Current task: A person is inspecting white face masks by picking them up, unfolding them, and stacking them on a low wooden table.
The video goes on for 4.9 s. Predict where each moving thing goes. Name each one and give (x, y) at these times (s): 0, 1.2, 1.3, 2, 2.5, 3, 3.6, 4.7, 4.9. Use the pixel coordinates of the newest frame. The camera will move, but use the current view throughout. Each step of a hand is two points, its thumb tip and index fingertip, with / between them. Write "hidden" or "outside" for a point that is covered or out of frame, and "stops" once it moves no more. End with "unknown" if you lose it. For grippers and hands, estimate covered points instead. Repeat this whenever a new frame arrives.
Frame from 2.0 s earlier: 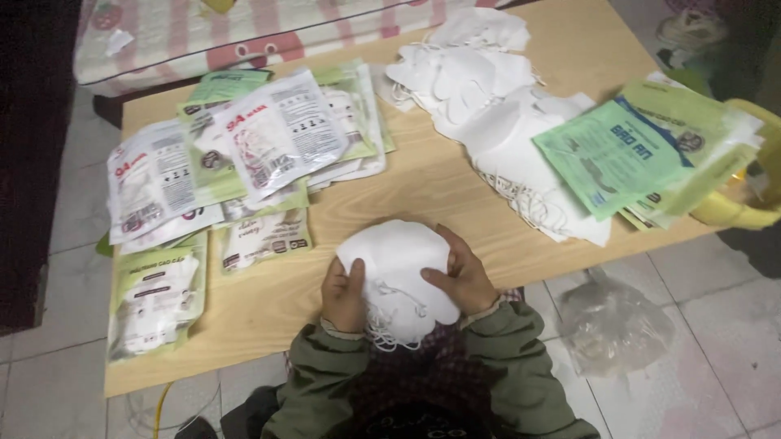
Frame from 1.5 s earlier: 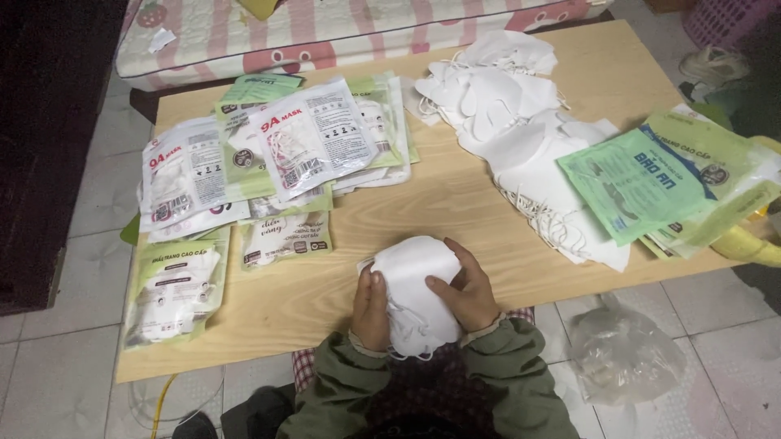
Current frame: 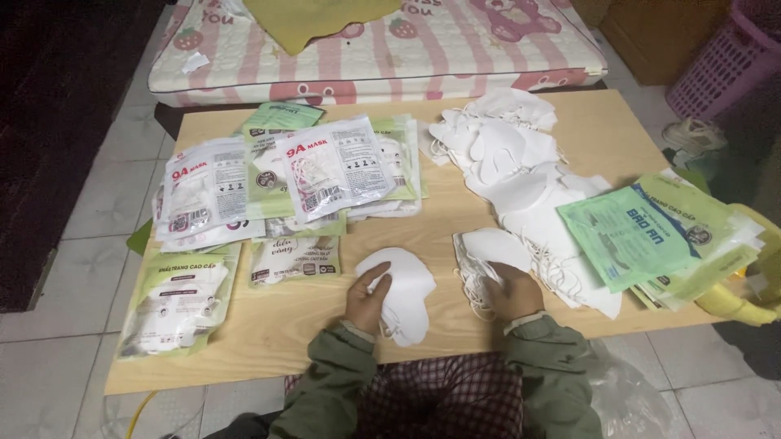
stack of white face masks: (400, 293) (415, 287) (415, 286) (415, 282) (406, 277) (422, 266) (411, 283) (388, 262) (389, 263)
small pile of white face masks: (491, 266) (496, 282) (496, 282) (462, 302) (483, 286) (473, 269) stops
white folded face mask: hidden hidden hidden hidden hidden hidden (441, 276) (453, 251) (460, 247)
left hand: (383, 275)/(380, 261) (389, 263)/(395, 256) (389, 263)/(395, 255) (386, 255)/(396, 250) (393, 250)/(388, 244) (408, 237)/(412, 219) (394, 231)/(396, 235) (356, 228)/(362, 228) (354, 229)/(361, 231)
right hand: (490, 282)/(490, 267) (508, 290)/(507, 280) (513, 290)/(509, 278) (474, 254)/(475, 248) (467, 258)/(462, 247) (500, 251)/(509, 233) (449, 236)/(449, 229) (483, 232)/(475, 222) (493, 228)/(485, 216)

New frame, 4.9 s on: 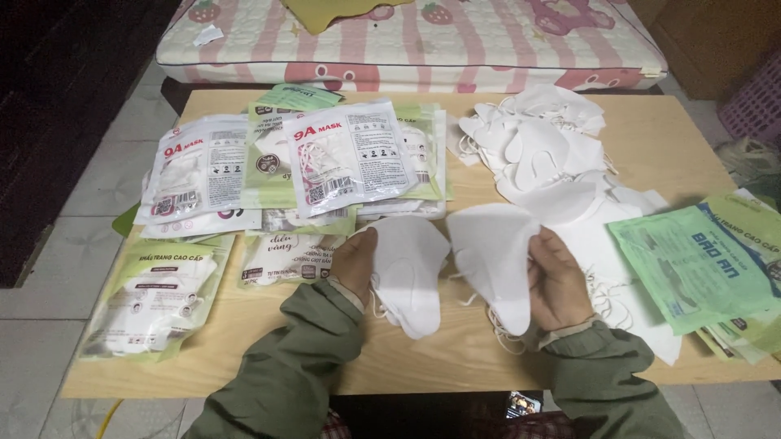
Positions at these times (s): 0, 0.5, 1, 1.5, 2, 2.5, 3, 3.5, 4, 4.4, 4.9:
stack of white face masks: (406, 273) (434, 293) (429, 286) (422, 283) (435, 297) (429, 291) (429, 291) (426, 287) (430, 300) (428, 296) (425, 290)
white folded face mask: (494, 262) (446, 287) (434, 284) (425, 281) hidden hidden hidden hidden hidden hidden hidden
white folded face mask: hidden hidden (523, 279) (524, 272) (447, 300) (433, 288) (433, 289) (430, 285) hidden hidden hidden
white folded face mask: hidden hidden hidden hidden hidden hidden (516, 278) (528, 288) (443, 307) (433, 303) (428, 297)
left hand: (368, 230)/(376, 233) (414, 250)/(409, 242) (409, 252)/(412, 238) (402, 245)/(403, 238) (426, 260)/(423, 250) (404, 252)/(407, 237) (407, 255)/(412, 244) (405, 253)/(408, 244) (423, 253)/(421, 250) (417, 247)/(414, 244) (404, 246)/(407, 243)
right hand: (538, 243)/(528, 228) (490, 264)/(479, 253) (528, 284)/(549, 254) (532, 261)/(545, 245) (453, 285)/(471, 250) (523, 284)/(544, 249) (521, 286)/(536, 267) (548, 276)/(547, 273) (459, 293)/(459, 291) (502, 274)/(501, 270) (517, 291)/(518, 282)

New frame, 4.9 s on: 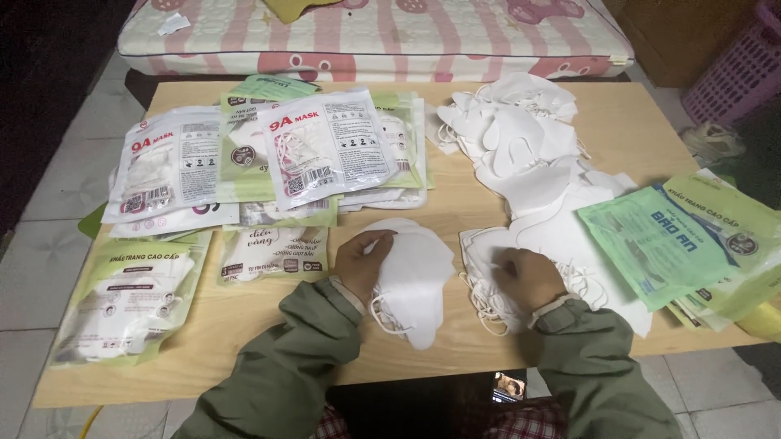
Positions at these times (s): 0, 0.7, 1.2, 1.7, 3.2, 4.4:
left hand: (387, 235)/(389, 232) (397, 236)/(402, 231) (419, 248)/(408, 233) (379, 236)/(366, 205) (428, 250)/(412, 241) (409, 259)/(421, 246)
right hand: (498, 275)/(499, 267) (447, 273)/(450, 262) (409, 300)/(404, 290) (496, 285)/(499, 262) (430, 298)/(429, 278) (468, 247)/(466, 232)

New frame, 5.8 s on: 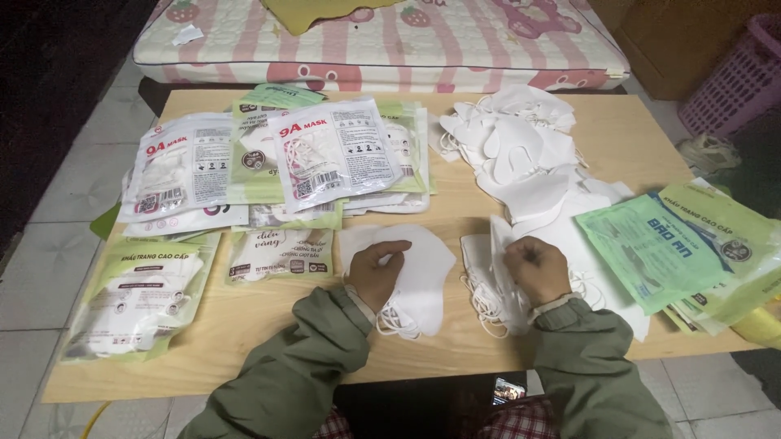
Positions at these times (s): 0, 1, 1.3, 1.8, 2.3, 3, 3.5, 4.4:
left hand: (399, 253)/(408, 244) (402, 252)/(395, 248) (420, 248)/(418, 249) (410, 251)/(388, 241) (397, 251)/(389, 213) (411, 245)/(407, 240) (404, 251)/(398, 250) (385, 240)/(388, 237)
right hand: (514, 255)/(507, 256) (480, 253)/(479, 244) (444, 265)/(439, 254) (492, 275)/(497, 253) (485, 276)/(493, 258) (479, 261)/(483, 251) (434, 267)/(434, 252) (465, 278)/(480, 243)

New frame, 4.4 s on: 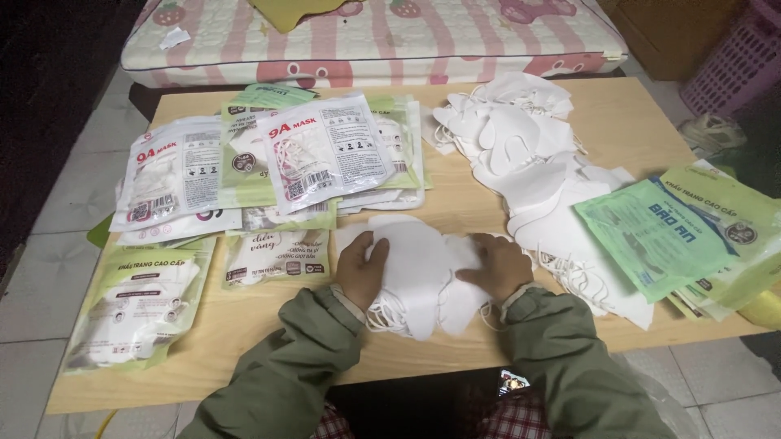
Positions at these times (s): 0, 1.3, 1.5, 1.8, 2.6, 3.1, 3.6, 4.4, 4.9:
stack of white face masks: (409, 274) (413, 293) (413, 291) (407, 281) (403, 281) stops
small pile of white face masks: (488, 274) (488, 274) (488, 274) (488, 274) (488, 274) (488, 274) (488, 274) (467, 285) (470, 289)
left hand: (377, 241)/(381, 237) (396, 246)/(405, 250) (391, 241)/(399, 245) (371, 234)/(380, 237) (384, 246)/(384, 249) (382, 242)/(377, 242) (384, 242)/(383, 244) stops
right hand: (461, 275)/(475, 239) (423, 278)/(424, 241) (423, 269)/(433, 232) (450, 260)/(456, 246) (463, 249)/(461, 238) (490, 274)/(491, 258) (486, 267)/(496, 233) (477, 261)/(481, 243) (477, 261)/(479, 235)

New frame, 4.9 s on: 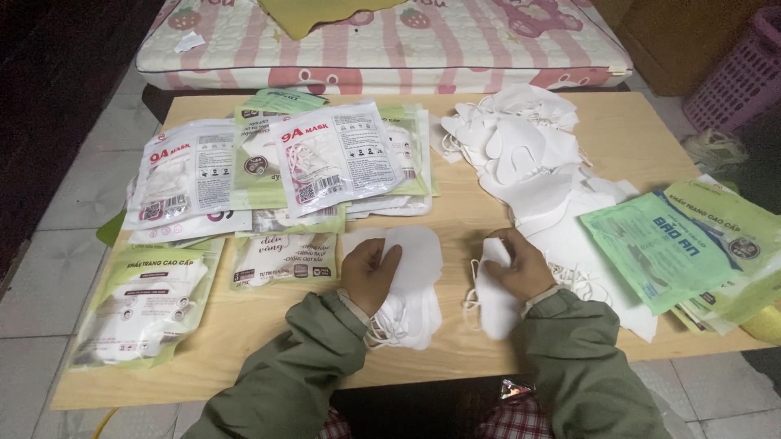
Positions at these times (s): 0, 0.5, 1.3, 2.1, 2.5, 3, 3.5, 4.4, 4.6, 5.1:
stack of white face masks: (406, 285) (407, 286) (418, 303) (417, 296) (417, 304) (358, 279) (348, 274) (395, 285) (396, 286) (389, 283)
small pile of white face masks: (497, 289) (486, 292) (434, 300) (427, 293) (425, 303) (401, 281) (435, 251) (467, 257) (467, 260) (469, 249)
left hand: (391, 249)/(392, 251) (388, 248)/(393, 253) (414, 261)/(422, 271) (403, 253)/(409, 255) (430, 272)/(401, 244) (332, 251)/(344, 237) (332, 251)/(340, 238) (376, 254)/(380, 244) (384, 253)/(387, 247) (379, 259)/(385, 252)
right hand: (484, 267)/(487, 241) (492, 253)/(495, 256) (444, 275)/(442, 258) (449, 265)/(451, 257) (426, 261)/(428, 253) (376, 293)/(374, 261) (429, 302)/(415, 264) (483, 256)/(509, 222) (490, 256)/(505, 240) (522, 226)/(524, 215)

